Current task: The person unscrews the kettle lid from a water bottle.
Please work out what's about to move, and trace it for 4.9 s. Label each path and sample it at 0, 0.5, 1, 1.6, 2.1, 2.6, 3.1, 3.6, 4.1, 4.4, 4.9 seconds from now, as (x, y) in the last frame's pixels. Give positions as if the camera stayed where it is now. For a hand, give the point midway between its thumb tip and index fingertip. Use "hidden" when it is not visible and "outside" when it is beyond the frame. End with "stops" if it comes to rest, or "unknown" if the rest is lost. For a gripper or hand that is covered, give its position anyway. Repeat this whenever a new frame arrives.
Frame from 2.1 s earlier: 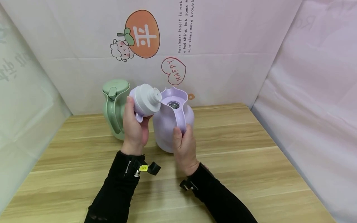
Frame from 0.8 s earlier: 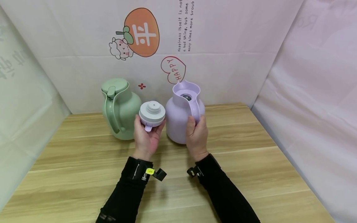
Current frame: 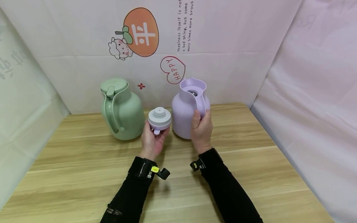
purple kettle: (190, 110) (193, 109) (196, 108) (199, 106) stops
purple and white kettle lid: (160, 118) (164, 120) (166, 120) (166, 119) (166, 118) (169, 119) stops
left hand: (155, 119) (161, 120) (167, 124) (169, 125) (171, 124) (173, 126) (174, 126) (174, 128) (175, 132) (173, 132) (172, 130)
right hand: (202, 110) (205, 108) (208, 107) (212, 105) stops

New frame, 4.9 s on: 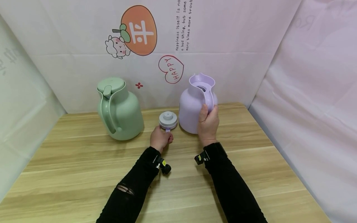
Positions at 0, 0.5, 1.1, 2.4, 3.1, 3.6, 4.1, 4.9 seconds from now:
left hand: (170, 130) (170, 130) (169, 130) (169, 126) (155, 126) (128, 116) (112, 110) (117, 110)
right hand: (210, 104) (210, 104) (210, 104) (209, 107) (205, 109) (175, 122) (166, 133) (165, 136)

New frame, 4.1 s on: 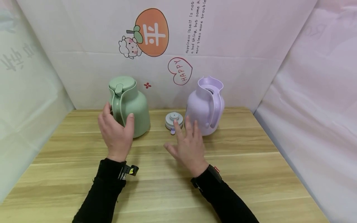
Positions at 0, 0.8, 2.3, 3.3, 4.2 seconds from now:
green kettle: (129, 109) (129, 109) (136, 118) stops
green kettle lid: (122, 84) (122, 84) (130, 91) (134, 94) (134, 94)
left hand: (124, 108) (128, 108) (138, 117) (140, 119) (138, 120)
right hand: (174, 133) (172, 136) (173, 136) (175, 131) (162, 111)

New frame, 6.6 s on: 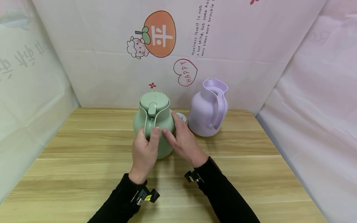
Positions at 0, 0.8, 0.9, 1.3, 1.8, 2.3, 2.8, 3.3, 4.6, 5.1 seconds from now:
right hand: (168, 119) (170, 119) (170, 119) (175, 103) (149, 95) (152, 105) (154, 105) (154, 105) (150, 103) (150, 102)

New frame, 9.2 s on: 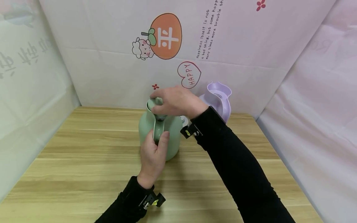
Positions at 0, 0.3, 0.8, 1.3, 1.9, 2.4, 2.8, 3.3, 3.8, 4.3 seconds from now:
right hand: (155, 104) (156, 104) (157, 105) (153, 96) (158, 106) (155, 103) (156, 104) (156, 106) (155, 105) (158, 104)

